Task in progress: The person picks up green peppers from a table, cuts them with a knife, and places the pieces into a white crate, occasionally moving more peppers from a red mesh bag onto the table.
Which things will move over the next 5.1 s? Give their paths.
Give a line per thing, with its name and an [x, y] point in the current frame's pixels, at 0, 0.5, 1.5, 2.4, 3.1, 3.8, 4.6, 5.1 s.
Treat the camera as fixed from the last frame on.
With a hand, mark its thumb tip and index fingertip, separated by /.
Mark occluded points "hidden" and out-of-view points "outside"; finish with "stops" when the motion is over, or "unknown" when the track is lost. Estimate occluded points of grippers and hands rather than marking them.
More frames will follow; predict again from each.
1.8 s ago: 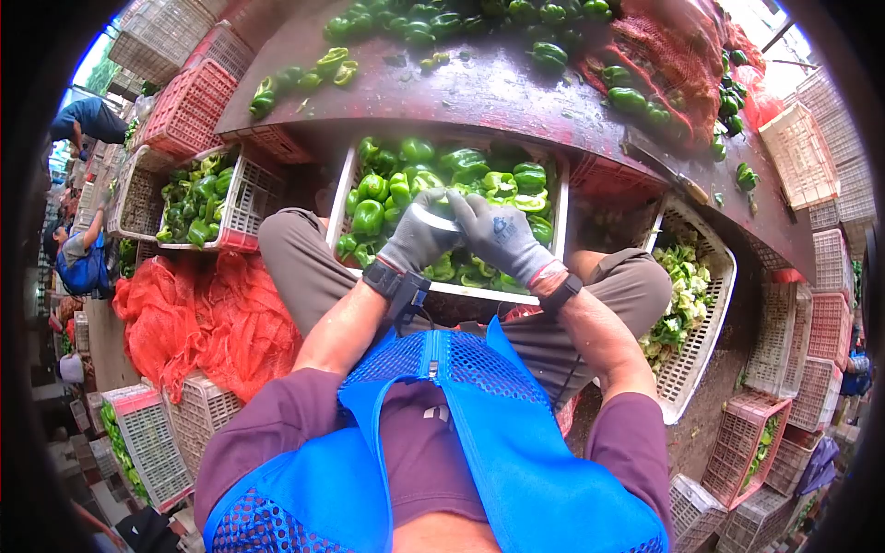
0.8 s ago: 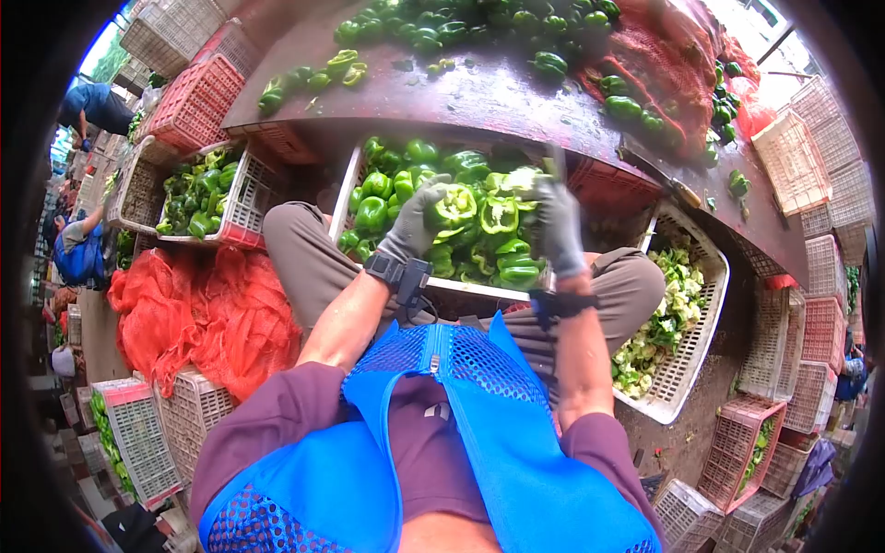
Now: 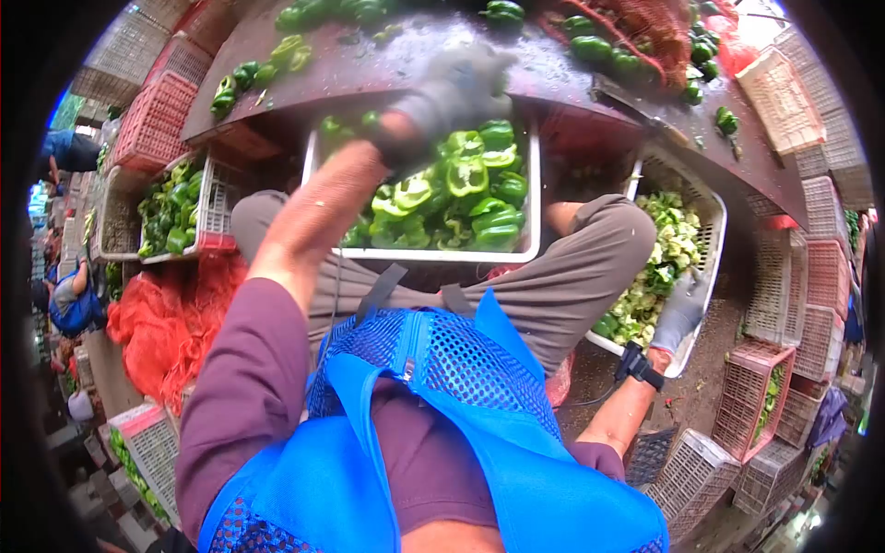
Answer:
small curved knife: [701, 265] [714, 225] [564, 83] [474, 118] [437, 144] [390, 183] [434, 135] [461, 109]
green bell pepper: [503, 15] [507, 14] [513, 13] [464, 105] [415, 164] [388, 162] [384, 158] [431, 160]
left hand: [502, 91]/[513, 60] [442, 220]/[441, 209] [516, 19]/[512, 1] [444, 84]/[466, 89] [398, 148]/[418, 154] [361, 154]/[388, 142] [366, 144]/[374, 141] [418, 134]/[443, 128]
right hand: [686, 274]/[693, 267] [689, 222]/[695, 205] [543, 81]/[534, 80] [487, 133]/[487, 93] [451, 173]/[433, 141] [412, 186]/[402, 152] [393, 166]/[386, 145] [441, 127]/[436, 129]

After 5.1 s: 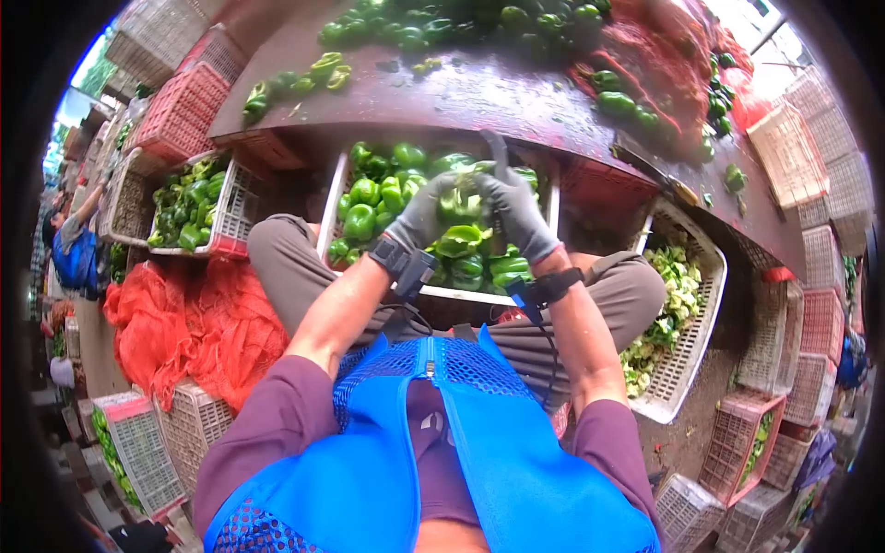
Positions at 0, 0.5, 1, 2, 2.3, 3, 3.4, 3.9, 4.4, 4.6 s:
small curved knife: [499, 159] [730, 261] [709, 321] [651, 147] [654, 147] [588, 147] [519, 160] [488, 179] [461, 196] [458, 212]
green bell pepper: [460, 202] [529, 202] stops
green bell pepper: [615, 104] [615, 104] [615, 104] [615, 104] [624, 105] [562, 113] [522, 143] [475, 185] [434, 223] [424, 221]
left hand: [456, 177]/[479, 174] [537, 207]/[539, 190] [544, 273]/[562, 241] [606, 104]/[603, 91] [628, 113]/[623, 94] [552, 91]/[574, 98] [504, 118]/[535, 121] [451, 163]/[480, 162] [416, 198]/[441, 201] [401, 201]/[426, 204]
right hand: [479, 174]/[474, 174] [703, 250]/[708, 241] [692, 320]/[710, 312] [629, 143]/[630, 139] [631, 145]/[631, 142] [587, 149]/[602, 121] [537, 171]/[549, 126] [503, 173]/[496, 134] [456, 226]/[453, 227] [459, 235]/[459, 234]

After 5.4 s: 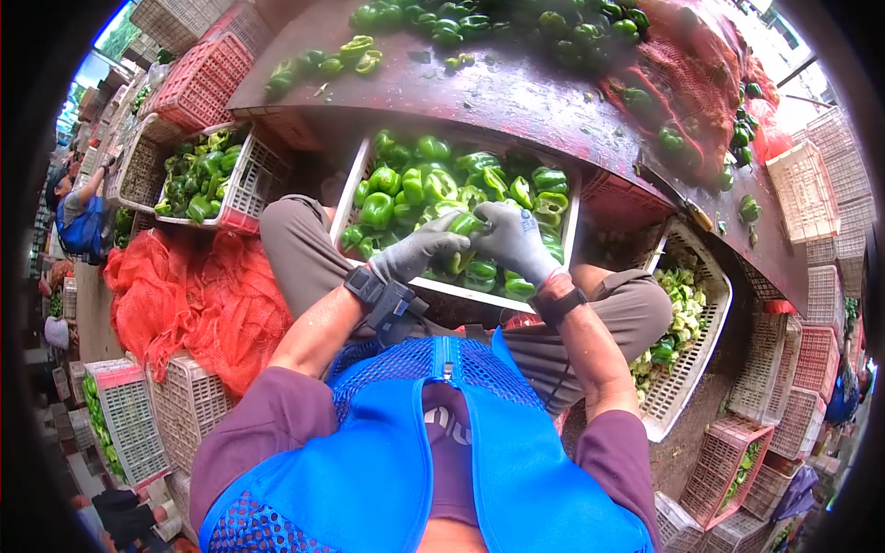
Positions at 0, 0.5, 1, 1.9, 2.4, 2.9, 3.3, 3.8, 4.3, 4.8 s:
small curved knife: [506, 205] [528, 199] [539, 183] [696, 247] [638, 139] [611, 157] [603, 152] [598, 128] [548, 130] [509, 155]
green bell pepper: [465, 225] [466, 252] [482, 211] [561, 196] [557, 205] stops
pale green bell pepper: hidden hidden hidden hidden hidden hidden [507, 16] [537, 74] [513, 145] [453, 168]
left hand: [466, 239]/[479, 217] [457, 241]/[490, 230] [483, 185]/[485, 201] [556, 231]/[572, 207] [566, 76]/[555, 71] [528, 1]/outside [496, 20]/[491, 11] [512, 81]/[519, 72] [515, 155]/[501, 92] [445, 140]/[456, 139]
right hand: [474, 235]/[480, 221] [504, 227]/[494, 228] [517, 194]/[509, 196] [687, 250]/[693, 239] [619, 146]/[616, 143] [598, 161]/[598, 157] [591, 156]/[592, 148] [581, 134]/[582, 130] [524, 155]/[522, 139] [477, 181]/[476, 170]

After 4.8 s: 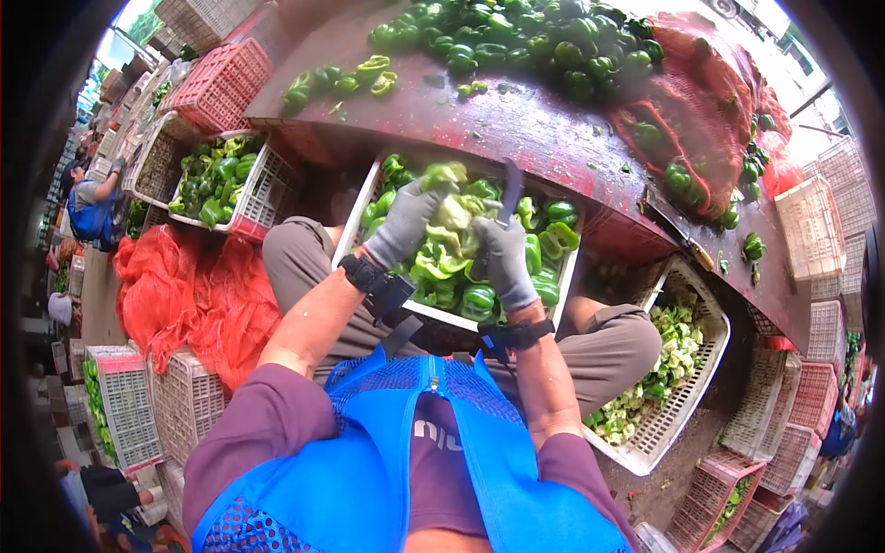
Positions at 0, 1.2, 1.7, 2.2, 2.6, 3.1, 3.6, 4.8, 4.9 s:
small curved knife: [509, 194] hidden [520, 222] [685, 255] [694, 352] [594, 179] [576, 191] [474, 205] [472, 206]
pale green bell pepper: [454, 205] [454, 252] [462, 268] [369, 214] hidden hidden hidden hidden hidden
green bell pepper: hidden hidden hidden hidden hidden [464, 55] [464, 55] [459, 188] [462, 189]
left hand: [447, 178]/[458, 176] [451, 236]/[471, 240] [462, 239]/[489, 241] [377, 220]/[353, 201] [407, 259]/[403, 227] [431, 242]/[430, 208] [455, 113]/[454, 97] [438, 172]/[459, 181] [442, 175]/[463, 182]
right hand: [475, 219]/[477, 207] [460, 259]/[460, 231] [499, 240]/[486, 238] [693, 271]/[704, 260] [677, 360]/[684, 362] [579, 187]/[581, 178] [563, 199]/[562, 193] [476, 215]/[485, 167] [479, 214]/[488, 166]

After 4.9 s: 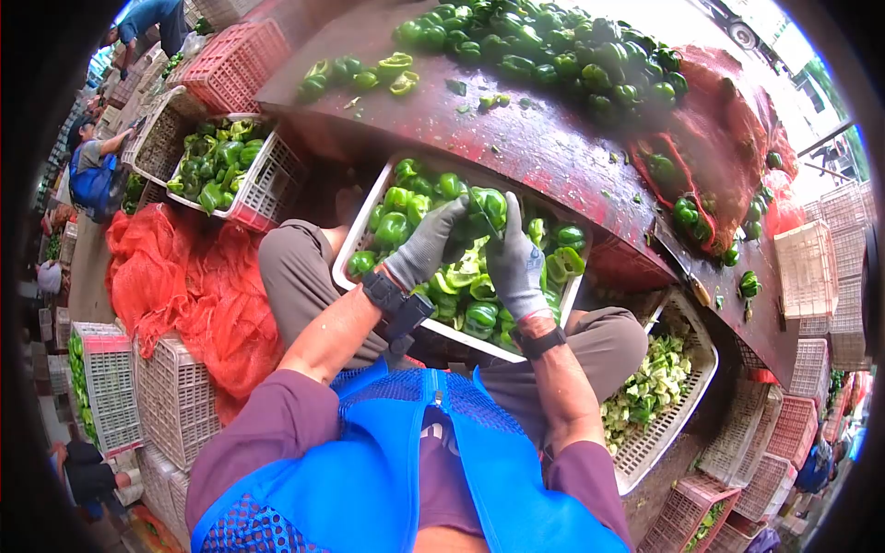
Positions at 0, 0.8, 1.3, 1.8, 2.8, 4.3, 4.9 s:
small curved knife: [492, 229] [476, 231] [498, 238] [503, 230] [515, 213] [571, 231] [657, 218]
green bell pepper: [484, 212] [458, 233] [445, 260] [457, 257] [457, 256] hidden hidden
left hand: [467, 196]/[486, 204] [455, 252]/[458, 240] [435, 246]/[446, 235] [452, 252]/[457, 241] [441, 234]/[438, 214] [520, 283]/[531, 234] [584, 141]/[575, 134]
right hand: [497, 238]/[514, 192] [461, 252]/[472, 229] [467, 258]/[469, 244] [460, 267]/[473, 237] [484, 223]/[487, 220] [538, 255]/[548, 237] [636, 221]/[634, 213]

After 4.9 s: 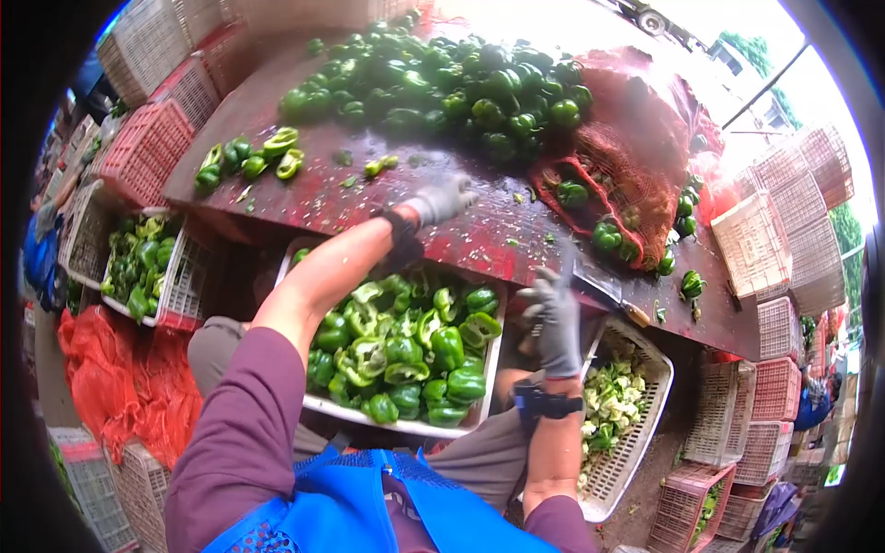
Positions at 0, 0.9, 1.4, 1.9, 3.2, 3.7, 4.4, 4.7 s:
small curved knife: [566, 270] [526, 278] [466, 319] [399, 364] [357, 375] [364, 363] [374, 346] [380, 336]
green bell pepper: hidden [483, 176] [406, 311] [402, 351] [342, 386] [350, 353] [349, 336] [354, 352]
left hand: [476, 196]/[466, 188] [497, 157]/[494, 164] [383, 287]/[421, 295] [369, 331]/[410, 334] [329, 363]/[349, 363] [328, 338]/[313, 317] [331, 323]/[337, 319] [352, 349]/[356, 339]
right hand: [540, 281]/[539, 269] [520, 298]/[529, 284] [434, 341]/[447, 303] [421, 377]/[445, 342] [355, 402]/[361, 406] [362, 385]/[364, 384] [348, 370]/[374, 335] [356, 361]/[377, 331]

